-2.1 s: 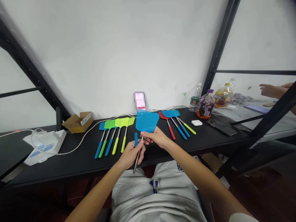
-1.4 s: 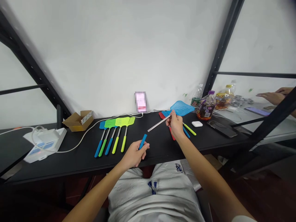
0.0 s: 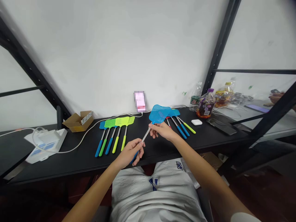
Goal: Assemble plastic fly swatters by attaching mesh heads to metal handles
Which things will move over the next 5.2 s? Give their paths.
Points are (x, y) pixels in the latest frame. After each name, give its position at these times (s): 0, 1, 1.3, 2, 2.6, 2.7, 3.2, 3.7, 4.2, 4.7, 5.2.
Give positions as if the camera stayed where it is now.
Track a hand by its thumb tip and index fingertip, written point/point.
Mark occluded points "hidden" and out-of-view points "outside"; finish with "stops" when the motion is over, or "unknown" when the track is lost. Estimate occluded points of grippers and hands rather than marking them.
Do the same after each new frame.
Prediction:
blue fly swatter head with metal shaft: (156, 118) (118, 101) (94, 108) (109, 125) (112, 124) stops
blue handle grip: (136, 156) (117, 150) (94, 144) (102, 141) hidden hidden hidden (105, 147) stops
red mesh swatter head: (162, 114) (162, 114) (162, 114) (162, 114) (156, 115) (155, 113) (153, 114) (134, 106) (157, 101) (166, 101) (167, 101)
metal shaft of red swatter: (167, 122) (167, 122) (167, 122) (167, 122) (163, 123) (163, 122) (162, 122) (149, 122) (148, 129) (151, 128) (152, 126)
red handle grip: (172, 134) (172, 134) (172, 134) (172, 134) (173, 135) (173, 135) (174, 135) (162, 140) (138, 147) (139, 144) (142, 141)
left hand: (144, 142)/(144, 147) (121, 133)/(121, 136) (99, 131)/(95, 134) (107, 139)/(103, 144) (110, 137)/(106, 140) (110, 137)/(107, 140) (110, 136)/(107, 140) (137, 148)/(132, 155) (144, 155)/(144, 152) (141, 151)/(143, 152) (141, 149)/(141, 156)
right hand: (149, 125)/(150, 131) (159, 115)/(159, 122) (166, 125)/(170, 124) (166, 127)/(168, 126) (164, 124)/(166, 129) (165, 124)/(166, 128) (163, 124)/(166, 127) (152, 124)/(153, 130) (145, 133)/(144, 135) (153, 122)/(149, 130) (155, 116)/(152, 125)

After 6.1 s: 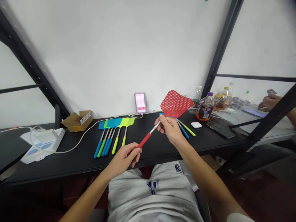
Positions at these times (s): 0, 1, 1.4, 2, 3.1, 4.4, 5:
red mesh swatter head: (175, 104) (145, 125) (146, 129) (144, 130) (154, 137) (162, 122) (155, 131)
metal shaft of red swatter: (155, 127) (135, 152) (131, 152) (130, 152) (135, 153) (136, 149) (135, 148)
red handle grip: (143, 141) (124, 184) (115, 180) (115, 179) hidden hidden (111, 182)
left hand: (141, 149)/(140, 156) (137, 150)/(138, 154) (136, 145)/(137, 151) (136, 144)/(135, 151) (141, 150)/(136, 159) (142, 145)/(135, 158) (140, 146)/(137, 158)
right hand: (161, 115)/(156, 125) (138, 134)/(136, 141) (140, 131)/(140, 139) (151, 128)/(152, 129) (155, 132)/(149, 129) (166, 121)/(162, 121) (158, 134)/(156, 134)

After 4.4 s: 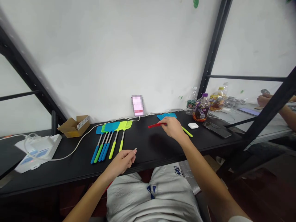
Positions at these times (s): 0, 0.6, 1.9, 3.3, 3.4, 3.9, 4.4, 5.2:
red mesh swatter head: (157, 125) (151, 133) (148, 137) stops
metal shaft of red swatter: (133, 152) (132, 151) (146, 137) (151, 133) (151, 132) (177, 116) (159, 125) (154, 127)
red handle grip: hidden (108, 187) (133, 153) (137, 149) stops
left hand: (138, 148)/(132, 161) (137, 149)/(134, 162) (140, 156)/(136, 165) (140, 154)/(137, 165) (140, 154)/(137, 164) (136, 156)/(135, 167) (135, 152)/(136, 157) (135, 151)/(137, 156)
right hand: (162, 123)/(159, 123) (156, 136)/(154, 136) (151, 126)/(154, 135) (147, 126)/(155, 139) (147, 126)/(155, 139) (180, 107)/(187, 116) (162, 116)/(164, 122) (158, 118)/(158, 123)

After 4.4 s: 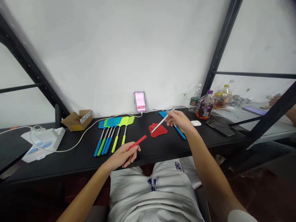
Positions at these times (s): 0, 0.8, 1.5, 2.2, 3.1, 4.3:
metal shaft of red swatter: (162, 121) (158, 123) (158, 124) (153, 125) (139, 135) (139, 136)
red handle grip: (137, 142) (139, 143) (139, 145) (137, 144) (125, 160) (125, 160)
right hand: (166, 112)/(168, 118) (162, 114)/(162, 119) (161, 115)/(161, 119) (156, 118)/(155, 121) (152, 143)/(152, 129) (163, 123)/(162, 125)

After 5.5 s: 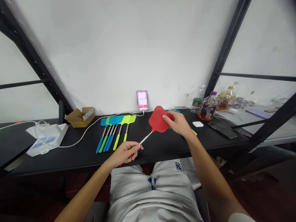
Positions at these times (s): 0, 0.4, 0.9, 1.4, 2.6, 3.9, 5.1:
red mesh swatter head: (160, 120) (157, 120) (156, 119) (120, 104) (128, 118) stops
metal shaft of red swatter: (145, 139) (143, 138) (142, 138) (113, 126) (124, 127) stops
red handle grip: (126, 159) (124, 161) (123, 161) (104, 153) (119, 143) (121, 140) (121, 140)
blue mesh swatter head: (166, 114) (166, 114) (166, 114) (166, 114) (178, 83) (169, 105) (151, 121)
metal shaft of blue swatter: (175, 123) (175, 123) (175, 123) (175, 123) (180, 108) (153, 130) (132, 158)
blue handle grip: (182, 133) (182, 133) (182, 133) (182, 133) (186, 131) (144, 146) (134, 145)
left hand: (140, 145)/(142, 151) (139, 144)/(142, 149) (139, 144)/(142, 148) (116, 131)/(113, 136) (125, 130)/(121, 132) (148, 146)/(150, 149) (143, 142)/(142, 142)
right hand: (164, 116)/(166, 121) (160, 122)/(163, 120) (158, 124)/(159, 116) (176, 116)/(179, 118) (179, 113)/(180, 116) (159, 113)/(154, 121) (146, 125)/(145, 133)

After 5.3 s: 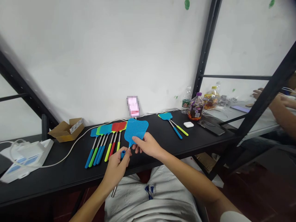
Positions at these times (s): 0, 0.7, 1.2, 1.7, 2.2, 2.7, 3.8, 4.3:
blue mesh swatter head: (136, 131) (127, 131) (134, 135) (150, 121) (152, 129) (149, 133) stops
metal shaft of blue swatter: (121, 171) (116, 177) (117, 181) (117, 178) (120, 175) (117, 177) (141, 139) (141, 139)
blue handle grip: (123, 156) (116, 156) (120, 161) (119, 157) (120, 154) (124, 157) (126, 159) (126, 159)
left hand: (131, 150)/(130, 157) (126, 149)/(125, 157) (131, 152)/(129, 164) (129, 150)/(128, 162) (130, 148)/(130, 157) (135, 154)/(133, 161) (137, 155)/(134, 163) (137, 156)/(135, 164)
right hand: (132, 138)/(133, 146) (131, 141)/(139, 148) (130, 139)/(129, 145) (145, 124)/(146, 127) (156, 127)/(159, 127) (127, 153)/(135, 163) (151, 118)/(155, 129) (149, 121)/(154, 130)

